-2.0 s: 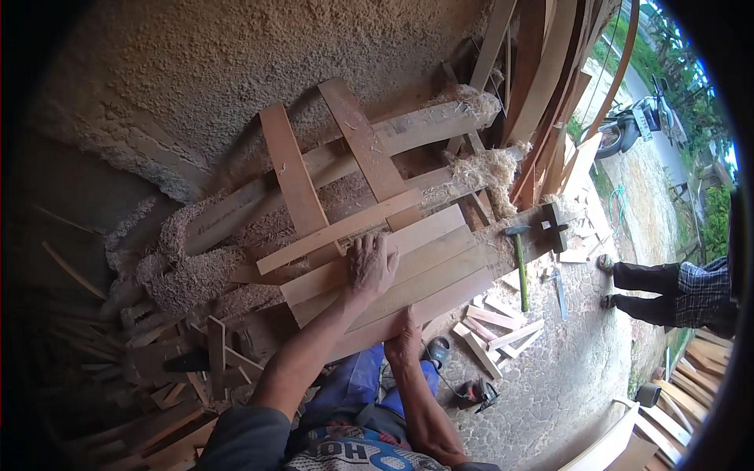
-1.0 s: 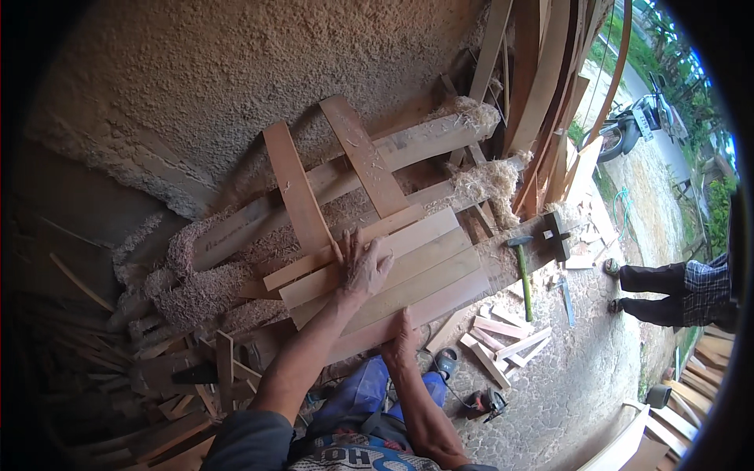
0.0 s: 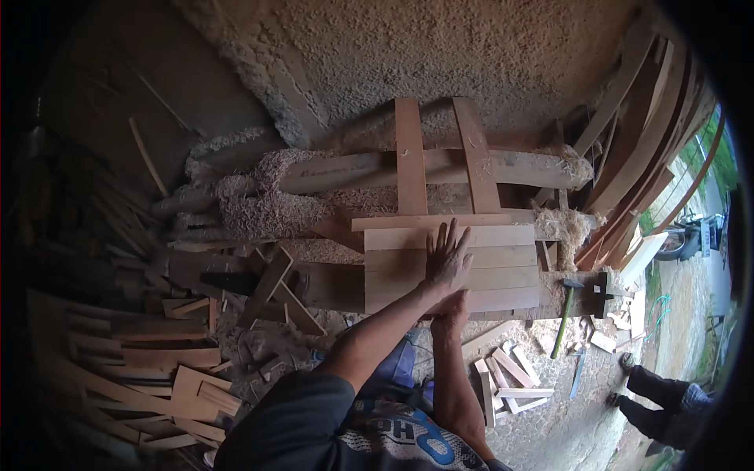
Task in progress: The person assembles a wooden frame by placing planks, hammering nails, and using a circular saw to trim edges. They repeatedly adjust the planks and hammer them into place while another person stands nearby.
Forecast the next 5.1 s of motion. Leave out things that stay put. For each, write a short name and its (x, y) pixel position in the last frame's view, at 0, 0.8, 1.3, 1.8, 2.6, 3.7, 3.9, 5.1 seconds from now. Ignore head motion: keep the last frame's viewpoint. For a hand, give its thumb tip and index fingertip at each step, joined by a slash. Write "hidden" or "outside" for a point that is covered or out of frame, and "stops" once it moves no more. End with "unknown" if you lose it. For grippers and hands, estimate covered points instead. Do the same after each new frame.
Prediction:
wooden T-shaped saw guide: (269, 286) (269, 286) (269, 286) (261, 287) (530, 320) (543, 301) (541, 300) (528, 297)
pinkish wooden plank: (459, 300) (458, 300) (461, 301) (455, 297) (490, 324) stops
left hand: (467, 257)/(462, 228) (363, 271)/(367, 257) (355, 345)/(362, 351) (284, 312)/(286, 304) (457, 321)/(448, 297) (499, 299)/(502, 256) unknown
right hand: (468, 291)/(460, 282) (474, 288)/(467, 288) (477, 291)/(467, 286) (470, 296)/(452, 297) (522, 364)/(512, 357) (524, 351)/(514, 341) (502, 384)/(501, 374) (450, 470)/outside

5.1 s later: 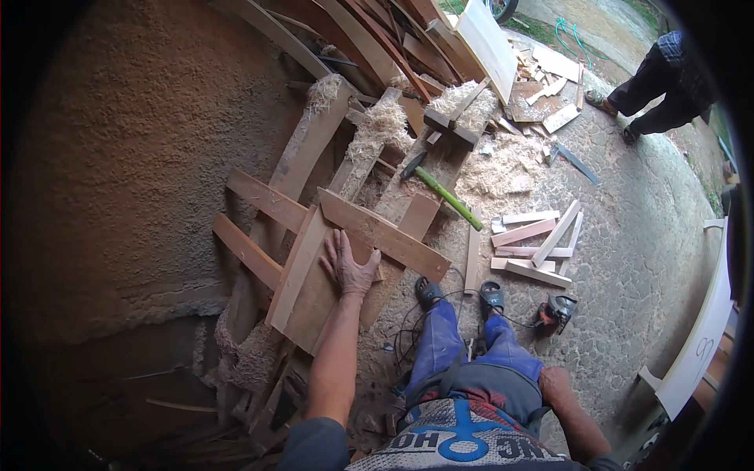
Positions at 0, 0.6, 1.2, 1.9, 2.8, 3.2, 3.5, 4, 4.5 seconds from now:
wooden T-shaped saw guide: (379, 235) (374, 234) (377, 233) (381, 235) (381, 234) (383, 233) (381, 234) (363, 267) (360, 266)
green pencil: hidden hidden (535, 335) (346, 193) hidden hidden (443, 209) (424, 259) (417, 269)
left hand: (379, 254)/(340, 230) (373, 251)/(337, 228) (375, 253)/(339, 230) (384, 256)/(346, 232) (384, 254)/(344, 232) (384, 253)/(346, 230) (381, 255)/(342, 232) (363, 285)/(327, 264) (363, 286)/(327, 265)
right hand: (540, 381)/(542, 382) (535, 369)/(537, 370) (533, 346)/(527, 343) (355, 199)/(353, 197) (396, 219)/(396, 217) (415, 226)/(411, 227) (448, 236)/(442, 224) (422, 288)/(421, 274) (425, 296)/(414, 282)

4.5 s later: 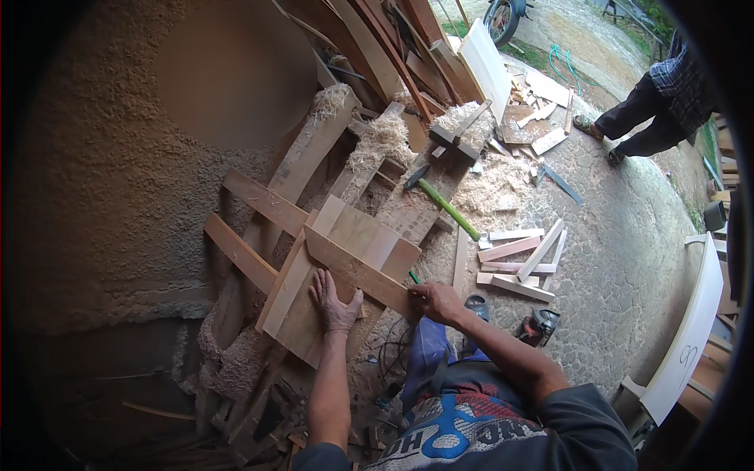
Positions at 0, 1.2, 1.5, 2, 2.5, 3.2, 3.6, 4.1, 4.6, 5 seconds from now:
wooden T-shaped saw guide: (359, 273) (360, 274) (360, 273) (365, 274) (365, 277) (298, 279) (305, 305) (346, 289) (363, 272) (364, 268)
red and grey circular saw: (538, 326) (538, 326) (538, 326) (538, 326) (538, 326) (542, 321) (544, 335) (554, 329) (524, 304) (458, 300)
left hand: (359, 293)/(324, 271) (360, 295)/(325, 271) (360, 293)/(329, 269) (358, 290)/(339, 267) (356, 290)/(338, 270) (307, 278)/(295, 261) (305, 288)/(291, 275) (336, 296)/(317, 281) (364, 295)/(335, 267) (366, 292)/(336, 263)
right hand: (422, 304)/(411, 291) (417, 301)/(409, 291) (420, 301)/(415, 290) (466, 187)/(453, 168) (490, 232)/(496, 214) (511, 331)/(516, 328) (528, 334)/(533, 325) (547, 334)/(553, 313) (534, 336)/(537, 311) (473, 329)/(479, 307)

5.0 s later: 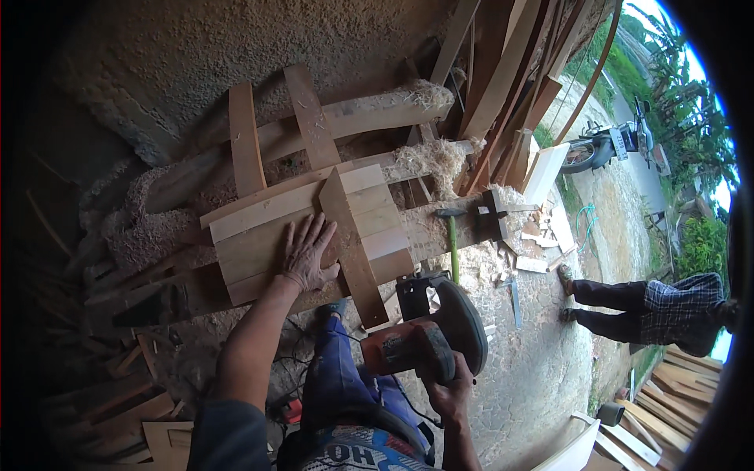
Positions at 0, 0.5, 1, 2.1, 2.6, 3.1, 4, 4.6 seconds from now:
red and grey circular saw: (426, 337) (405, 316) (401, 307) (403, 304) (400, 300) (394, 283) (383, 255) (374, 235)
right hand: (422, 368)/(437, 353) (406, 349)/(419, 330) (399, 348)/(406, 329) (403, 349)/(410, 330) (402, 345)/(410, 332) (397, 328)/(406, 318) (388, 301)/(396, 288) (380, 278)/(386, 264)

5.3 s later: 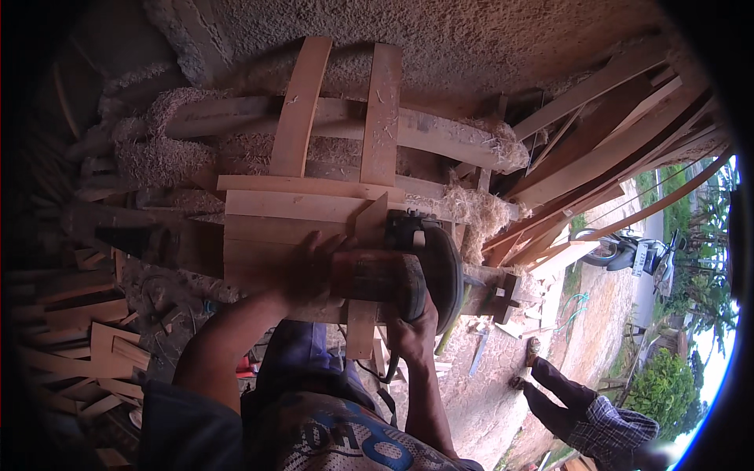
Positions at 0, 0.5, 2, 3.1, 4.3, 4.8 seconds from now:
wooden T-shaped saw guide: (369, 235) (364, 304) (366, 286) (368, 275) stops
red and grey circular saw: (402, 270) (404, 254) (410, 215) (411, 192) (474, 167) (475, 417)
left hand: (340, 285)/(357, 253) (348, 290)/(361, 255) (346, 303)/(360, 259) (347, 301)/(360, 257) (343, 292)/(358, 249) (338, 281)/(357, 240)
right hand: (387, 305)/(399, 295) (389, 290)/(400, 279) (395, 252)/(404, 237) (397, 221)/(406, 212) (449, 191)/(459, 183) (441, 429)/(456, 422)

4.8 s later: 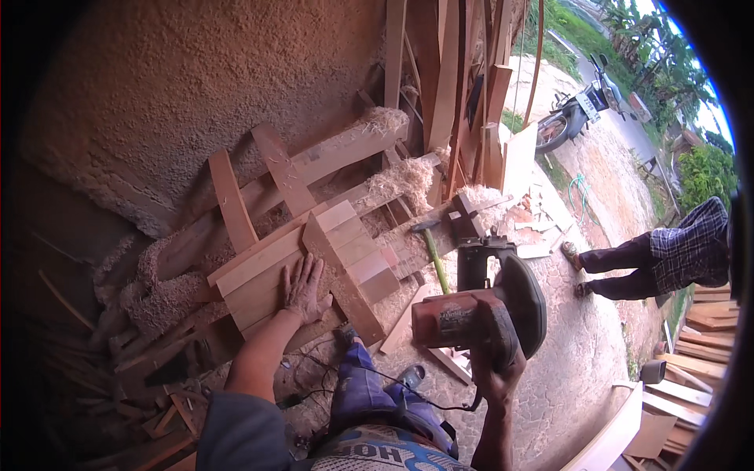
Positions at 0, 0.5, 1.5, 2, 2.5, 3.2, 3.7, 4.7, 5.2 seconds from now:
wooden T-shaped saw guide: (341, 278) (332, 283) (304, 256) (301, 289) (318, 279) (254, 313) (196, 354) (189, 345) (189, 345)
red and grey circular saw: (483, 310) (508, 406) (471, 426) (449, 422) (451, 415) (451, 415) (451, 415) (451, 415) hidden
pinkish wooden plank: (330, 319) (330, 319) (330, 319) (330, 319) (330, 319) (330, 319) (330, 319) (330, 319) (297, 311)
left hand: (328, 299)/(318, 259) (314, 291)/(304, 254) (289, 276)/(284, 249) (298, 284)/(287, 250) (306, 285)/(300, 253) (254, 325)/(231, 301) (197, 366)/(183, 366) (250, 318)/(242, 317) (240, 338)/(232, 337)
right hand: (475, 348)/(487, 334) (500, 416)/(508, 409) (442, 422)/(449, 415) (425, 416)/(434, 409) (416, 407)/(422, 402) (444, 392)/(444, 389) (433, 359)/(434, 354) (397, 255)/(410, 240) (370, 270)/(385, 258)

